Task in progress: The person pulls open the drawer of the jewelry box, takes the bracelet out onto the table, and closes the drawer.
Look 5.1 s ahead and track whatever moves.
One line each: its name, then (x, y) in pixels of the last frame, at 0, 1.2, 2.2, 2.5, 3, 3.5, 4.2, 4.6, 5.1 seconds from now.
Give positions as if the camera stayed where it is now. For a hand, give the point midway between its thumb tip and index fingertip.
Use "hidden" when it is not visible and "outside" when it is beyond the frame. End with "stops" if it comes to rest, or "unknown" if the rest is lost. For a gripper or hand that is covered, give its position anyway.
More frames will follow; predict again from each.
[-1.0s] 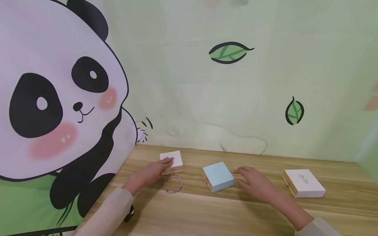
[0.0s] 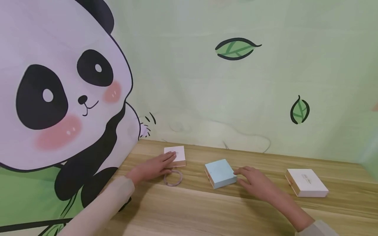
light blue drawer jewelry box: (220, 173) (220, 173) (220, 173) (220, 173) (221, 173) (219, 171) (218, 168) stops
left hand: (172, 161) (170, 156) (174, 177) (198, 181) (222, 173) (220, 168) (227, 166) (224, 166) (221, 164)
right hand: (230, 172) (235, 174) (239, 178) (245, 180) unknown

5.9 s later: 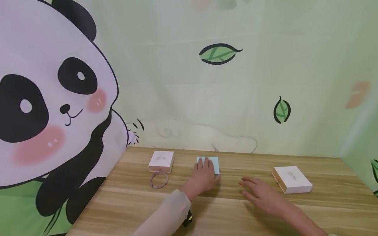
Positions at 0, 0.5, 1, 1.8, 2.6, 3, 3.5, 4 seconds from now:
right hand: (234, 181) (232, 181) (231, 180) (223, 171) (215, 162) (215, 164) stops

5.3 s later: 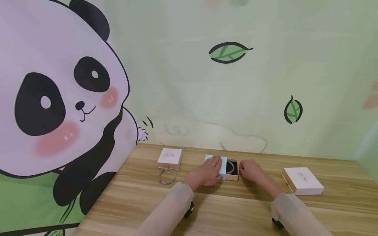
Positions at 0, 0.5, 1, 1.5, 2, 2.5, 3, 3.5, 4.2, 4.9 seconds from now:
right hand: (235, 167) (239, 168) (242, 168) (242, 169) (243, 168) (242, 169) (224, 161) (223, 166) stops

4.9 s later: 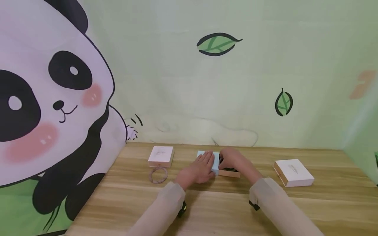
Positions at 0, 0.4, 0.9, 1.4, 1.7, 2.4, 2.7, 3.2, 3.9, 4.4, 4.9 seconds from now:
pale purple bangle bracelet: (225, 161) (224, 165) (222, 183) (223, 188) (223, 190) stops
right hand: (217, 161) (214, 163) (211, 180) (214, 186) (211, 187) (225, 167) (234, 168) (237, 170) (236, 163) (232, 161) (226, 161)

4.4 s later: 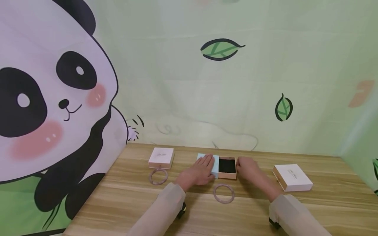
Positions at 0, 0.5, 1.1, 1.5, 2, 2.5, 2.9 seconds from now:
right hand: (232, 164) (226, 164) (216, 163) (216, 163) (215, 164) (221, 163) (227, 169)

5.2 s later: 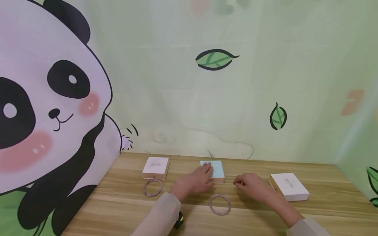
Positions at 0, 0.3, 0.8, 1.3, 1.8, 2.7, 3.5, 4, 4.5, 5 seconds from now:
pale purple bangle bracelet: (220, 205) (220, 205) (216, 200) (210, 192) stops
left hand: (209, 170) (211, 172) (210, 174) (207, 170) (205, 170) (203, 170) (217, 197) (255, 206) (282, 200) (294, 193)
right hand: (229, 180) (229, 179) (228, 181) (228, 181) (228, 183) (234, 182) (259, 186) (282, 180) (292, 182) (298, 182)

